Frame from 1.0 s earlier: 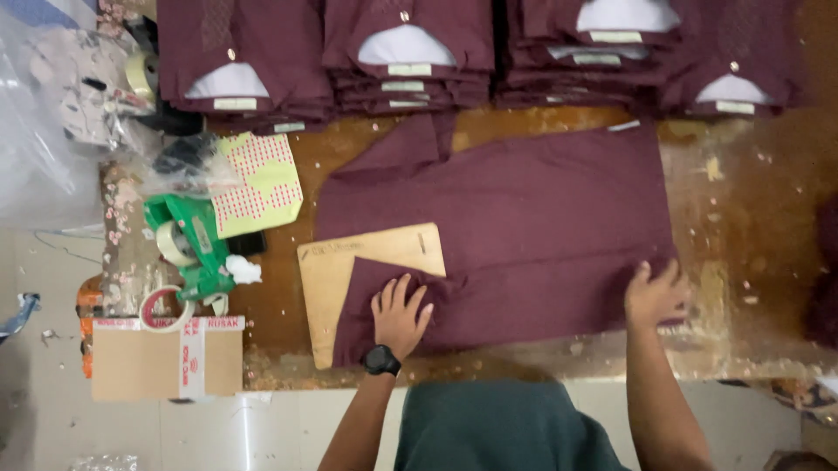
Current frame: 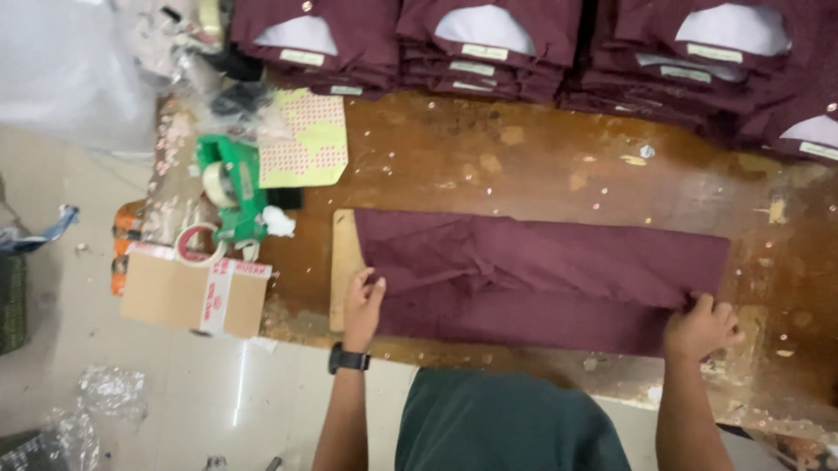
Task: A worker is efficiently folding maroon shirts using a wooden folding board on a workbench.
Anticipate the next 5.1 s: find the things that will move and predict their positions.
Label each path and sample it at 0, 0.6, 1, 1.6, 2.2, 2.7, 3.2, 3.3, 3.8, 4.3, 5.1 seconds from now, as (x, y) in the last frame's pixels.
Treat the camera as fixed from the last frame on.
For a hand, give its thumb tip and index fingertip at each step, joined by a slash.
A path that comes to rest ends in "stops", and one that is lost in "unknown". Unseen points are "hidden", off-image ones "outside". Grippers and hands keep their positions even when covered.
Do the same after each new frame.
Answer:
maroon shirt: (537, 283) (530, 301) (532, 298) (545, 294) (514, 282) (500, 300) (486, 291) (474, 291) (414, 285) (408, 281) (469, 300)
wooden folding board: (344, 268) (344, 268) (344, 268) (344, 268) (344, 268) (344, 268) (344, 268) (344, 268) (344, 268) (344, 268) (533, 337)
left hand: (380, 281)/(374, 269) (430, 272)/(421, 247) (449, 298)/(446, 272) (518, 312)/(507, 288) (698, 373)/(708, 345) (563, 344)/(553, 336) (601, 368)/(581, 342) (572, 358)/(566, 344) (366, 326)/(363, 326) (359, 327)/(355, 332) (480, 392)/(462, 380)
right hand: (690, 312)/(696, 300) (495, 274)/(493, 247) (464, 309)/(462, 275) (740, 286)/(774, 276) (711, 260)/(713, 246) (635, 297)/(619, 290) (618, 309)/(608, 304) (587, 306)/(582, 300) (351, 279)/(352, 270) (398, 225)/(401, 207) (572, 306)/(567, 306)

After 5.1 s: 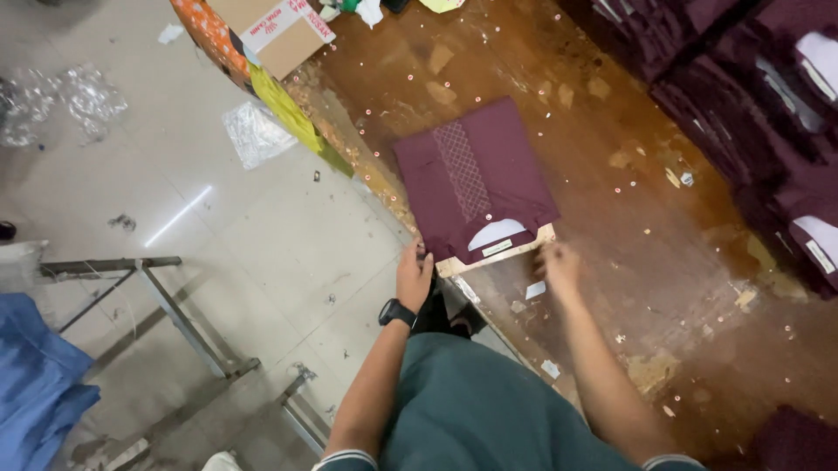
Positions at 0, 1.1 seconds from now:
wooden folding board: (498, 251) (623, 232)
left hand: (426, 254)/(418, 238) (437, 233)/(434, 234)
right hand: (547, 250)/(541, 252) (608, 302)/(605, 301)

